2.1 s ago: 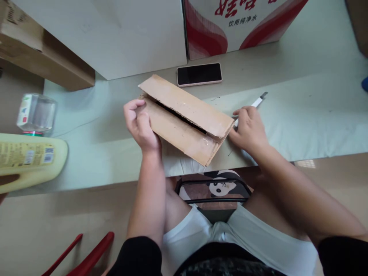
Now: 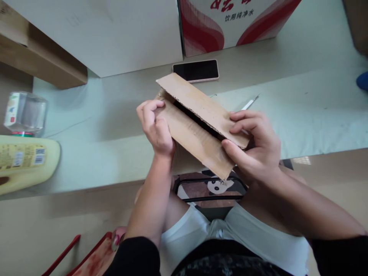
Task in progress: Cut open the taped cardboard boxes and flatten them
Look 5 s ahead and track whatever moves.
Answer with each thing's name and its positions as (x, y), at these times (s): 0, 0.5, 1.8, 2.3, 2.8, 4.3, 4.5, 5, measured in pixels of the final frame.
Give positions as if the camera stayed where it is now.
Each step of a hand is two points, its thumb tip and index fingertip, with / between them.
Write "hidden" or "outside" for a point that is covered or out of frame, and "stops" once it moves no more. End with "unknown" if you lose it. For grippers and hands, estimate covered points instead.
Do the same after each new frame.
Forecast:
small brown cardboard box: (201, 125) (202, 125) hidden (183, 113) (195, 115) (199, 95) (188, 123) (175, 117)
right hand: (223, 141)/(232, 136) (221, 144)/(234, 137) (249, 134)/(241, 121) (239, 142)/(211, 127) (215, 158)/(214, 129) (241, 118)/(234, 119) (239, 130)/(239, 134) (231, 120)/(230, 123)

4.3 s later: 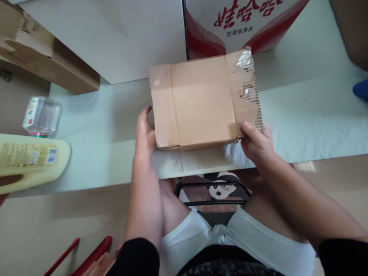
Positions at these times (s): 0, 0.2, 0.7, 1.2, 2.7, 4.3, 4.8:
small brown cardboard box: (204, 101) (193, 127) (182, 121) (200, 146) hidden (310, 14) (310, 14)
right hand: (243, 122)/(237, 124) (241, 134)/(241, 137) (234, 124)/(232, 127) (246, 125)/(237, 122) unknown

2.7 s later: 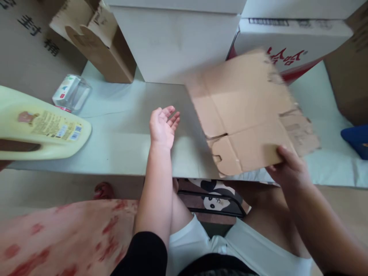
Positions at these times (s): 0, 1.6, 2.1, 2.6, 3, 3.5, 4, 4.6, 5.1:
small brown cardboard box with torn tape marks: (101, 44) (101, 44) (101, 44) (125, 74) (145, 99) (203, 130) (213, 131) (213, 133) (194, 126)
left hand: (159, 105)/(170, 108) (160, 104)/(173, 108) (127, 112)/(135, 121) (117, 115)/(124, 123) (76, 131)/(84, 133) (149, 108)/(169, 104) (188, 106)/(189, 107) (192, 111)/(200, 107) (168, 109)/(171, 102)

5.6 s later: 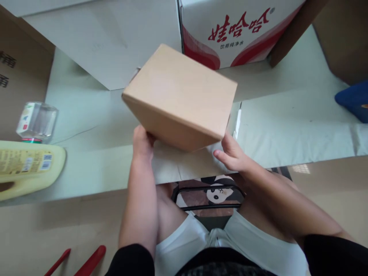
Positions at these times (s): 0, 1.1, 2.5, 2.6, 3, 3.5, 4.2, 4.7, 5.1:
small brown cardboard box with torn tape marks: (179, 100) (174, 134) (179, 134) stops
white utility knife: (237, 123) (237, 123) (236, 171) (234, 191) (210, 197) (211, 191) hidden hidden (244, 155)
left hand: (148, 118)/(152, 121) (140, 121)/(130, 107) (143, 117)/(138, 111) (143, 119)/(138, 111) (143, 118)/(138, 111) (143, 122)/(137, 111) (144, 122)/(137, 112) (143, 122)/(139, 113) (143, 120)/(139, 113)
right hand: (214, 154)/(213, 122) (210, 164)/(201, 150) (251, 189)/(227, 185) (245, 213)/(222, 212) (210, 218)/(201, 210) (214, 216)/(208, 214) unknown

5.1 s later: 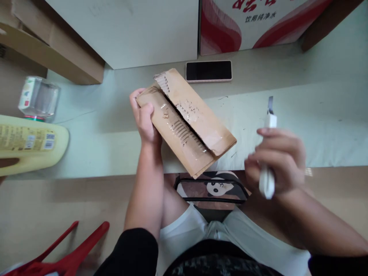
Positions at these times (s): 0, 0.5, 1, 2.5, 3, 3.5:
small brown cardboard box with torn tape marks: (186, 123) (187, 123) (187, 125) (180, 123) (190, 116) (201, 110)
white utility knife: (269, 152) (226, 199) (218, 206) (251, 121) (262, 124) (262, 124)
left hand: (149, 102)/(144, 95) (149, 103)/(145, 96) (149, 100)/(148, 97) (133, 103)/(135, 101) unknown
right hand: (241, 166)/(244, 166) (216, 225)/(212, 215) (216, 240)/(211, 229) (234, 130)/(234, 118) (227, 134)/(226, 121) (221, 146)/(224, 125)

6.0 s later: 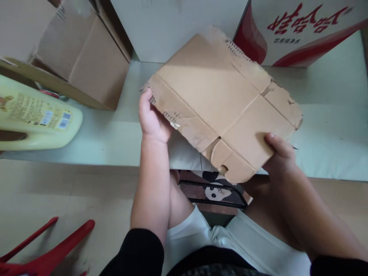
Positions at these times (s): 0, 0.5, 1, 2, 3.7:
small brown cardboard box with torn tape marks: (221, 103) outside outside (360, 40) (360, 40)
brown cardboard box with open flaps: (75, 57) (75, 57) (75, 57) (49, 60) (214, 129)
left hand: (146, 86)/(164, 89) (145, 90)/(164, 88) (142, 87)/(160, 88) (61, 114)/(81, 120) (193, 90)/(192, 84)
right hand: (267, 133)/(259, 129) outside unknown

